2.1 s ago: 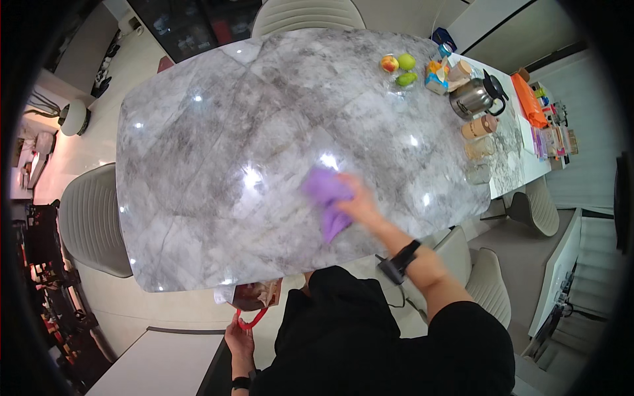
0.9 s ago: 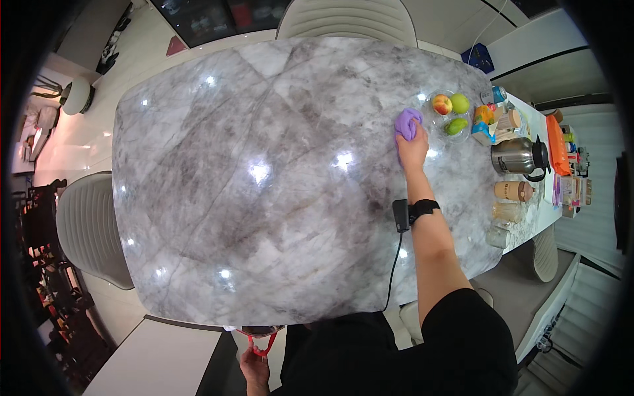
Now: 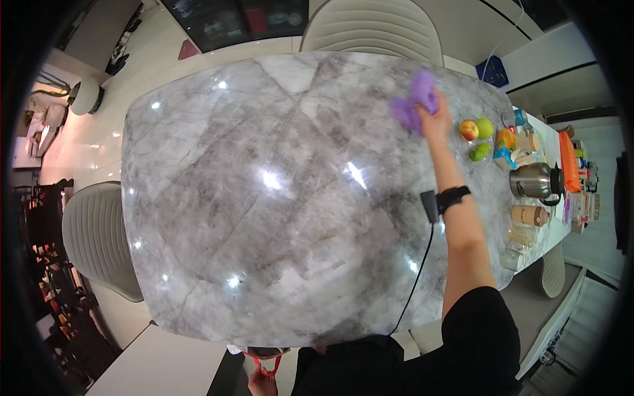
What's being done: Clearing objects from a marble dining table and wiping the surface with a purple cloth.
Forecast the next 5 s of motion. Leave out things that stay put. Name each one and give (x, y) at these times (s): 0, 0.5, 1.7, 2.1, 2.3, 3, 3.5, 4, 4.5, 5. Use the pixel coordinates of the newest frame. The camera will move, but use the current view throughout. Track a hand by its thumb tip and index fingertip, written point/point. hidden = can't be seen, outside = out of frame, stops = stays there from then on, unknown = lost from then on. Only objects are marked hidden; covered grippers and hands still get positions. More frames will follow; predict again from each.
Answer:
purple cloth: (416, 103) (262, 212) (234, 173) (250, 269) (318, 146) (306, 268) (324, 276) (252, 343) (372, 198) (257, 308)
red-handled bag with trash: (266, 354) (268, 354) (267, 354) (271, 353) (272, 351) (260, 348) (250, 350) (245, 356) (238, 348) (236, 347)
left hand: (256, 369)/(261, 370) (256, 365)/(262, 364) (259, 367)/(264, 362) (260, 371)/(264, 363) (264, 376)/(268, 366) (254, 374)/(253, 362) (240, 372)/(240, 358) (229, 371)/(230, 355) (226, 372)/(229, 359) (221, 370)/(223, 356)
right hand: (420, 108)/(431, 89) (272, 228)/(260, 214) (256, 182)/(236, 170) (271, 270)/(253, 262) (326, 173)/(309, 151) (332, 278)/(315, 270) (330, 292)/(321, 278) (271, 347)/(251, 337) (370, 203)/(385, 181) (274, 317)/(252, 311)

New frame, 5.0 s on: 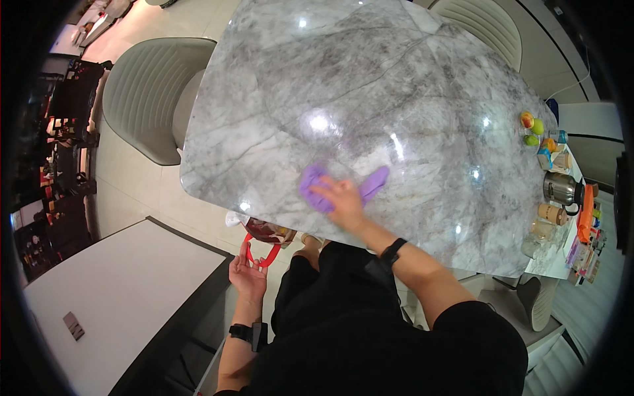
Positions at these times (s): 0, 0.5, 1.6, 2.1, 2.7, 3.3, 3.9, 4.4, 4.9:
purple cloth: (320, 188) (343, 149) (366, 126) (282, 220) (277, 185) (353, 144) (453, 205) (325, 204) (345, 162)
red-handled bag with trash: (267, 234) (260, 231) (257, 227) (255, 232) (260, 233) (268, 234) (264, 232) (245, 229) (217, 225)
left hand: (237, 257)/(246, 242) (231, 253)/(239, 238) (231, 253)/(240, 238) (231, 255)/(240, 240) (233, 262)/(240, 248) (238, 261)/(246, 246) (232, 255)/(242, 242) (207, 251)/(218, 239) (187, 247)/(197, 234)
right hand: (331, 206)/(316, 187) (351, 163)/(346, 138) (366, 133)/(366, 111) (297, 228)/(283, 208) (300, 199)/(281, 189) (356, 165)/(355, 143) (446, 211)/(463, 201) (322, 224)/(331, 205) (346, 172)/(363, 154)

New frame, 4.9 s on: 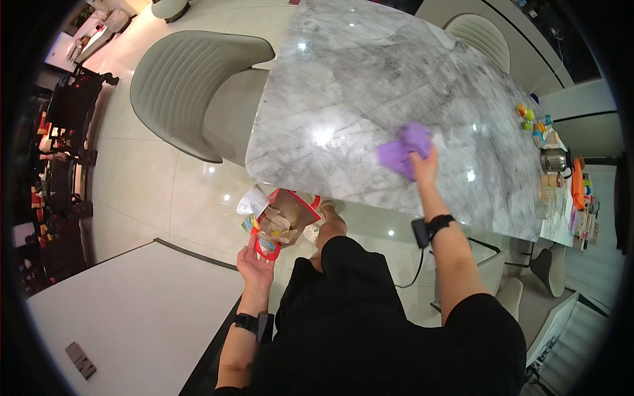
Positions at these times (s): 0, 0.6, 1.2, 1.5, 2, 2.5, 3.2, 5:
purple cloth: (407, 149) (298, 183) (317, 140) (312, 162) (301, 191) (311, 155) (309, 145) (270, 187)
red-handled bag with trash: (282, 219) (274, 210) (267, 208) (264, 206) (260, 203) (265, 203) (262, 202) (248, 197)
left hand: (246, 246)/(256, 232) (239, 232)/(250, 222) (237, 231)/(247, 221) (231, 227)/(242, 217) (223, 218)/(235, 210) (229, 214)/(242, 207) (226, 218)/(240, 209) (221, 219)/(232, 208)
right hand: (409, 157)/(421, 143) (313, 200)/(303, 180) (329, 157)/(328, 141) (327, 169)/(319, 150) (317, 204)/(311, 187) (319, 177)/(315, 159) (327, 161)/(317, 143) (286, 195)/(266, 185)

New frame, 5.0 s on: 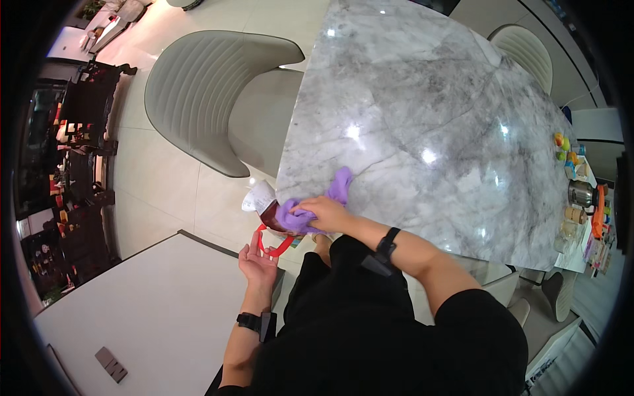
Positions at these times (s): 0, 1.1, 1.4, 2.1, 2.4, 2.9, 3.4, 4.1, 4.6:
purple cloth: (297, 215) (332, 179) (489, 181) (283, 202) (247, 198) (224, 169) (243, 162) (222, 124) (238, 24)
red-handled bag with trash: (274, 222) (271, 211) (278, 209) (251, 217) (202, 221) (168, 210) (151, 139) (156, 77) (195, 11)
left hand: (247, 245)/(258, 232) (243, 244)/(252, 230) (247, 235)/(258, 224) (204, 242)/(217, 232) (170, 252)/(177, 239) (141, 229)/(148, 220) (116, 153)/(125, 148) (133, 65)/(144, 63) (173, 2)/(183, 2)
right hand: (314, 222)/(294, 213) (355, 188)/(337, 169) (492, 178)/(501, 177) (299, 214)/(292, 196) (245, 201)/(250, 187) (228, 160)/(222, 165) (255, 154)/(250, 154) (225, 125)/(236, 123) (243, 22)/(250, 23)

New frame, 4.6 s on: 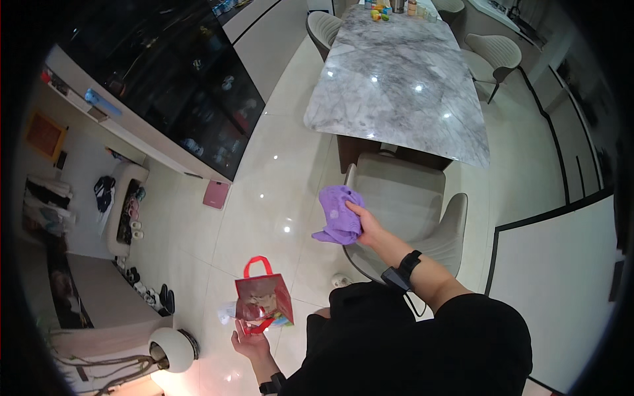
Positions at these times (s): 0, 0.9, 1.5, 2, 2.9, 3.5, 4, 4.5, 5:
purple cloth: (339, 215) (404, 156) (371, 131) (382, 114) (375, 96) (318, 85) (402, 115) (331, 69) (377, 73)
red-handled bag with trash: (262, 301) (262, 168) (282, 127) (289, 112) (292, 100) (296, 85) (305, 75) (311, 70) (314, 67)
left hand: (233, 332)/(237, 320) (225, 163)/(234, 163) (251, 123)/(258, 127) (261, 104)/(266, 109) (268, 90)/(273, 95) (275, 74)/(282, 80) (283, 63)/(289, 70) (295, 56)/(299, 63) (299, 54)/(303, 62)
right hand: (348, 202)/(338, 204) (410, 148)/(425, 148) (361, 142)/(368, 127) (380, 121)/(389, 110) (366, 106)/(373, 97) (314, 94)/(322, 83) (397, 115)/(410, 114) (334, 75)/(342, 68) (371, 77)/(380, 72)

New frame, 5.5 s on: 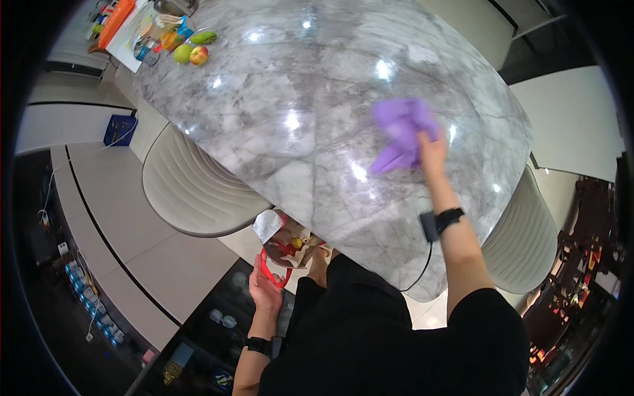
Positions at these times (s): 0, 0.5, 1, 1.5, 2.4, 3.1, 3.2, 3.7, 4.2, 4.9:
purple cloth: (403, 130) (310, 118) (299, 157) (278, 129) (256, 160) (249, 164) (272, 181) (337, 133) (324, 109) (364, 155)
red-handled bag with trash: (289, 243) (286, 240) (285, 238) (278, 239) (276, 242) (260, 238) (264, 238) (281, 240) (271, 240) (285, 240)
left hand: (256, 267)/(261, 253) (253, 270)/(259, 255) (248, 263)/(255, 247) (240, 255)/(248, 241) (239, 253)/(250, 241) (231, 254)/(241, 240) (232, 254)/(242, 240) (240, 258)/(250, 243) (238, 259)/(247, 243) (246, 262)/(253, 246)
right hand: (419, 138)/(425, 124) (311, 134)/(306, 114) (309, 176)/(303, 155) (284, 134)/(274, 113) (265, 166)/(251, 151) (265, 175)/(249, 165) (289, 196)/(272, 188) (342, 121)/(352, 98) (334, 112)/(330, 97) (375, 157)/(371, 140)

